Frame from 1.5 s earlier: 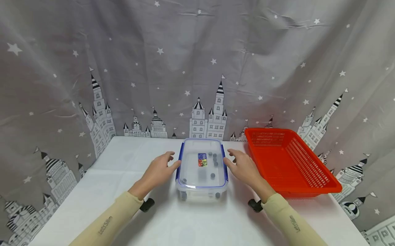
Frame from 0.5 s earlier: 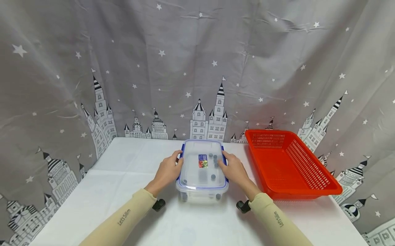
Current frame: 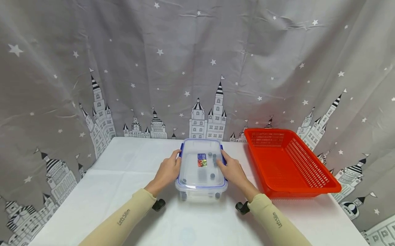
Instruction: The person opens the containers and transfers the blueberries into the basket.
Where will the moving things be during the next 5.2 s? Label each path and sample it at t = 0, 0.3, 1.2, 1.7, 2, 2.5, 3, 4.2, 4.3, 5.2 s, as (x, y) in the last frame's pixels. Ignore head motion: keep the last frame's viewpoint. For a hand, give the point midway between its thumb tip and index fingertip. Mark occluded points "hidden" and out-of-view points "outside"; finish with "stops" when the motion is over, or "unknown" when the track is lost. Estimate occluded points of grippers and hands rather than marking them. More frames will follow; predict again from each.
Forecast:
left hand: (173, 152) (173, 152) (173, 152) (173, 152) (173, 152) (169, 155) (169, 160) (177, 155) (177, 155) (177, 158)
right hand: (212, 154) (212, 153) (212, 153) (212, 153) (212, 153) (212, 154) (212, 154) (218, 155) (219, 157) (213, 158)

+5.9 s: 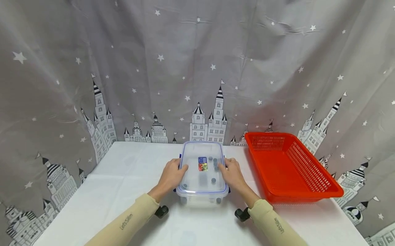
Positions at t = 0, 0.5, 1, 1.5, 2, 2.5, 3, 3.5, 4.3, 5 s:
clear plastic lid with blue rim and label: (202, 167) (203, 164) (201, 160) (191, 155) (178, 153) (165, 154) (153, 157) (145, 162) (139, 167) (140, 175)
left hand: (178, 161) (176, 157) (175, 153) (163, 148) (151, 147) (140, 148) (130, 153) (121, 160) (113, 166) (115, 172)
right hand: (213, 161) (213, 158) (212, 153) (206, 146) (192, 143) (179, 146) (167, 156) (158, 162) (150, 165) (148, 171)

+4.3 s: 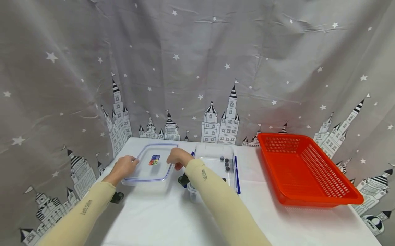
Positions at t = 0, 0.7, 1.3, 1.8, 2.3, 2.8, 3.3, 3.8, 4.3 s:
left hand: (129, 160) (130, 166) (131, 166) (142, 161) (156, 158) (172, 158) (184, 158) (186, 163) (186, 163)
right hand: (163, 161) (161, 167) (161, 162) (164, 160) (171, 158) (182, 158) (193, 159) (198, 167) (204, 182)

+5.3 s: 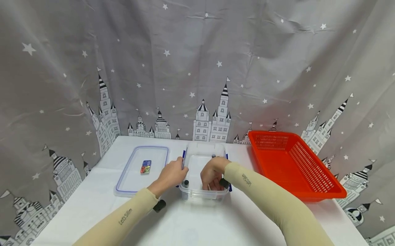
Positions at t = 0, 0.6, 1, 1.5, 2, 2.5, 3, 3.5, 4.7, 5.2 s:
right hand: (202, 193) (199, 186) (198, 172) (203, 176) (201, 168) (184, 176) (181, 188) (180, 187) (188, 159) (201, 164)

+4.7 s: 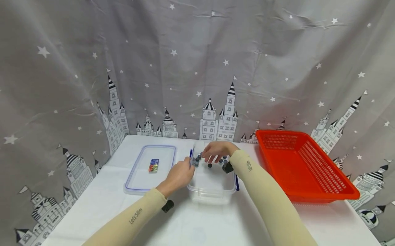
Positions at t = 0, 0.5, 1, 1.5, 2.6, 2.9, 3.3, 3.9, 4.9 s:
right hand: (195, 158) (208, 163) (210, 158) (209, 158) (209, 158) (208, 156) (209, 156) (206, 156) (203, 159)

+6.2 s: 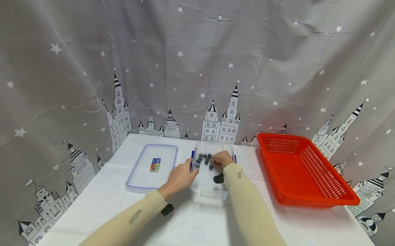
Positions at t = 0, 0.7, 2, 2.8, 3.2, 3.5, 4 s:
blueberry: (210, 161) (211, 161) (210, 150) (216, 135) (225, 130) (237, 130) (261, 133)
right hand: (204, 161) (205, 161) (203, 151) (209, 136) (219, 132) (229, 130) (254, 134)

